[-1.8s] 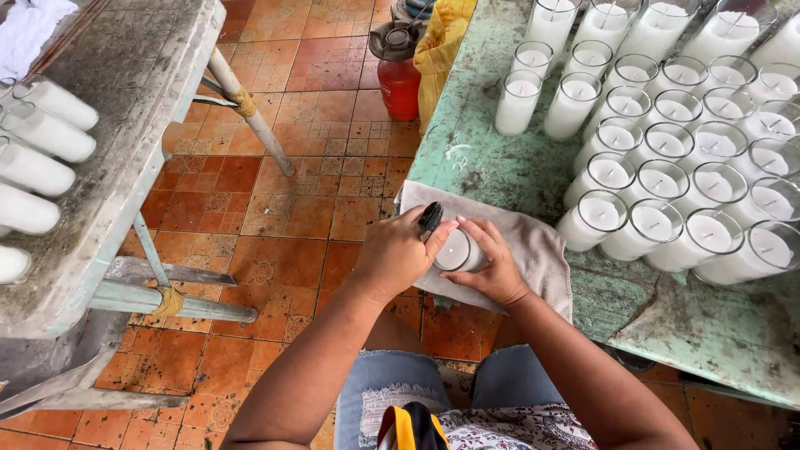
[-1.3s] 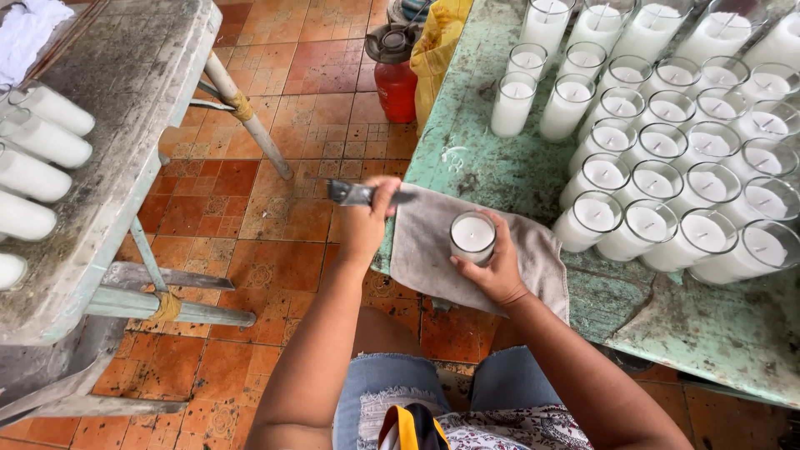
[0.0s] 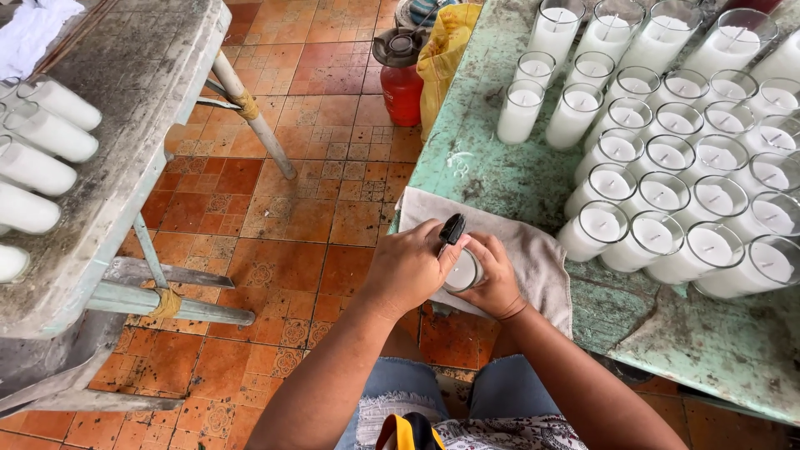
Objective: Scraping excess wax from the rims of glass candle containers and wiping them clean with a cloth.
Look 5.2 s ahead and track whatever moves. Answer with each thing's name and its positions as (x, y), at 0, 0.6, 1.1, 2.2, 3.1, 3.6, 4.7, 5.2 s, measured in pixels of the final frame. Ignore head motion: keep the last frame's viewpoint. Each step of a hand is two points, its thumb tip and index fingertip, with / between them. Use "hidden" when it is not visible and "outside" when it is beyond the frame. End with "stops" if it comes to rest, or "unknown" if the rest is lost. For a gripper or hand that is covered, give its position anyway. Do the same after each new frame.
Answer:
black-handled knife: (450, 234) (386, 213) (396, 276) (420, 272) (353, 281) (438, 318) (693, 336) (693, 336)
white candle in glass: (459, 270) (464, 262) (481, 246) (481, 249) (485, 246) (487, 248) (487, 248) (507, 258)
light grey cloth: (530, 260) (530, 260) (530, 260) (530, 260) (530, 260) (530, 260) (530, 260) (452, 258)
left hand: (465, 239)/(445, 249) (410, 202)/(412, 217) (416, 261)/(419, 253) (460, 238)/(464, 225) (374, 253)/(380, 240) (490, 320)/(495, 315) (373, 267)/(378, 278) (410, 275)/(410, 283)
right hand: (442, 282)/(462, 236) (444, 278)/(470, 225) (449, 273)/(502, 221) (462, 271)/(487, 222) (468, 267)/(490, 234) (528, 354)/(535, 310) (556, 312)/(577, 281) (479, 277)/(519, 228)

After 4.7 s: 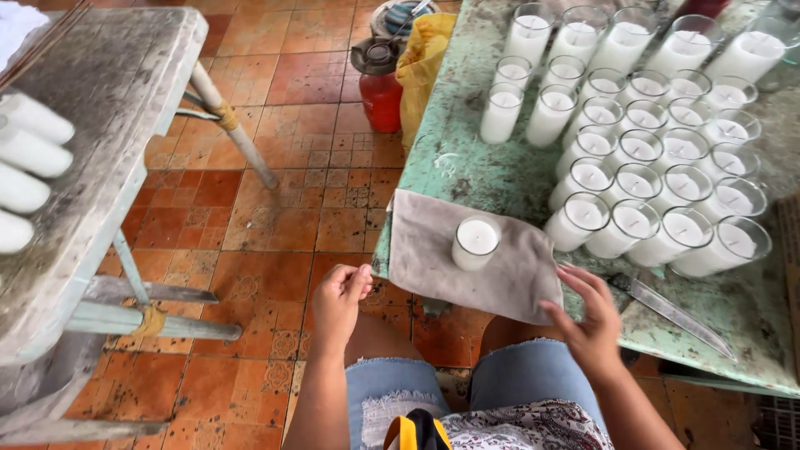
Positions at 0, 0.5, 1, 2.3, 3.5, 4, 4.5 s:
white candle in glass: (475, 243) (495, 252) (528, 259) (495, 354) (458, 299) (502, 249) (509, 252)
light grey cloth: (450, 260) (440, 258) (215, 308) (421, 340) (396, 358) (391, 294) (398, 313)
left hand: (365, 268)/(370, 279) (400, 276)/(400, 284) (225, 272)/(220, 273) (455, 292)/(464, 286) (445, 266)/(439, 274) (372, 252)/(363, 253) (386, 252)/(376, 251)
right hand: (544, 301)/(562, 270) (469, 272)/(504, 223) (504, 272)/(543, 235) (510, 399)/(459, 337) (446, 335)/(457, 271) (466, 263)/(515, 228) (489, 283)/(553, 248)

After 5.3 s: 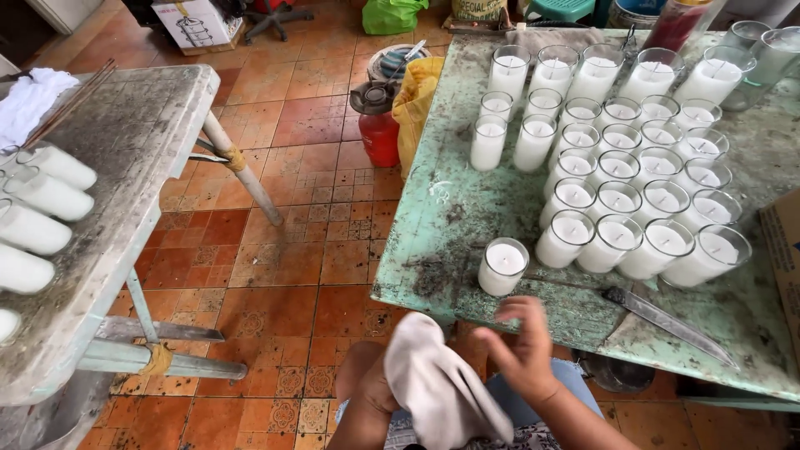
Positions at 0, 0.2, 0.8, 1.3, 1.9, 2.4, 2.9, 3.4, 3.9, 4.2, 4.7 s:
white candle in glass: (502, 266) (502, 266) (484, 383) (478, 386) (467, 364) (470, 353) (485, 329) (485, 350) (462, 292) (485, 288) (470, 313)
light grey cloth: (438, 385) (406, 345) (439, 310) (443, 352) (411, 360) (409, 349) (432, 341) (426, 328) (412, 316) (401, 289) (422, 267)
left hand: (439, 375)/(450, 356) (432, 379)/(444, 359) (462, 350)/(469, 329) (447, 362)/(448, 347) (427, 337)/(435, 331) (418, 343)/(403, 340) (436, 356)/(428, 350) (436, 331)/(447, 317) (423, 271)/(430, 263) (441, 253)/(446, 243) (459, 250)/(456, 245)
right hand: (478, 331)/(499, 321) (487, 297)/(529, 250) (510, 393)/(444, 369) (505, 353)/(458, 389) (484, 382)/(469, 335) (486, 360)/(471, 327) (490, 304)/(485, 299) (510, 327)/(474, 362) (449, 330)/(467, 263) (469, 325)/(479, 259) (482, 323)/(439, 317)

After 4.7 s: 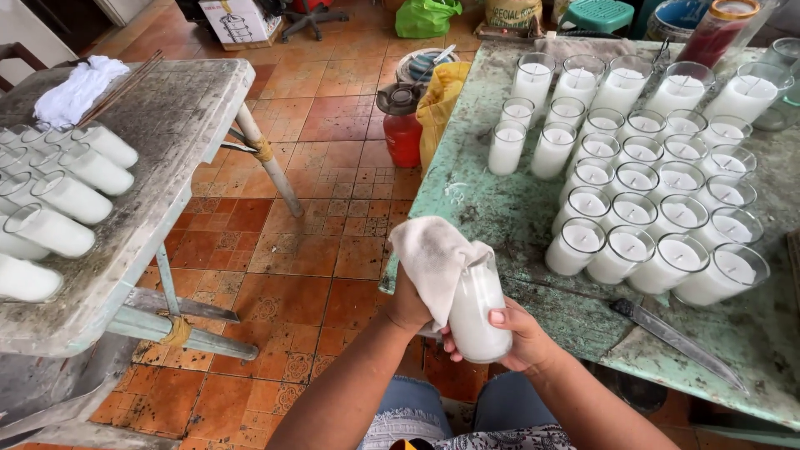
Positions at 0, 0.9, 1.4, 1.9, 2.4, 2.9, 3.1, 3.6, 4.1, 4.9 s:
white candle in glass: (478, 310) (455, 309) (459, 309) (459, 304) (489, 307) (520, 272) (515, 273) stops
light grey cloth: (434, 260) (447, 255) (479, 262) (464, 262) (422, 282) (420, 278) (430, 289) stops
left hand: (470, 246)/(468, 241) (441, 246)/(443, 262) (464, 249)/(461, 247) (438, 252)/(441, 248) (427, 273)/(443, 272) (399, 248)/(407, 244) (415, 249)/(416, 246) (417, 249)/(420, 243) (419, 252)/(423, 253) (418, 258)/(423, 257)
right hand: (488, 319)/(447, 311) (439, 328)/(469, 253) (433, 329)/(453, 289) (438, 333)/(468, 283) (453, 334)/(488, 276) (493, 289)/(540, 250) (490, 293)/(541, 242) (489, 185)/(479, 182) (492, 208)/(484, 205) (473, 202)/(476, 200)

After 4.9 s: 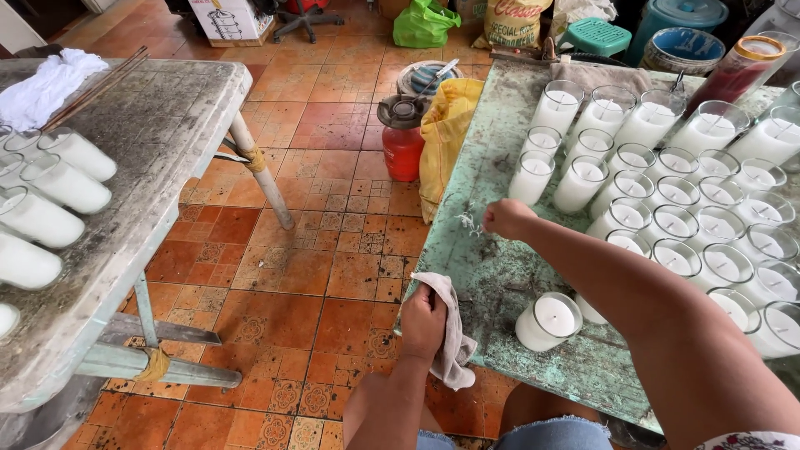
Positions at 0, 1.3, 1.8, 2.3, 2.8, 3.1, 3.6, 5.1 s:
white candle in glass: (548, 321) (548, 321) (548, 321) (548, 321) (548, 321) (548, 321) (540, 290) (528, 207)
right hand: (486, 228)/(489, 226) (471, 215)/(473, 215) (469, 213)/(472, 212) (474, 209)/(461, 212) (479, 216)/(470, 224) (492, 252)/(478, 211) (555, 316)/(531, 259) (505, 219)/(547, 196)

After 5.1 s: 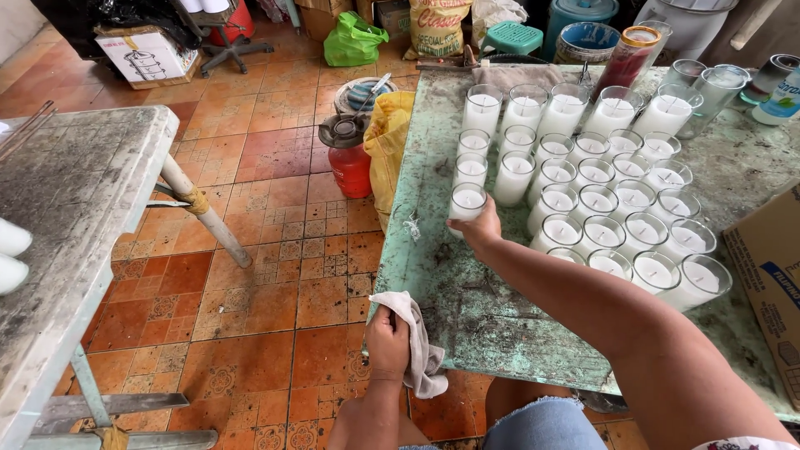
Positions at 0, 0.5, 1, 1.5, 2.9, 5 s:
right hand: (447, 221)/(481, 193) (445, 213)/(485, 185) (445, 209)/(479, 184) (447, 203)/(477, 181) (490, 190)/(507, 130) unknown

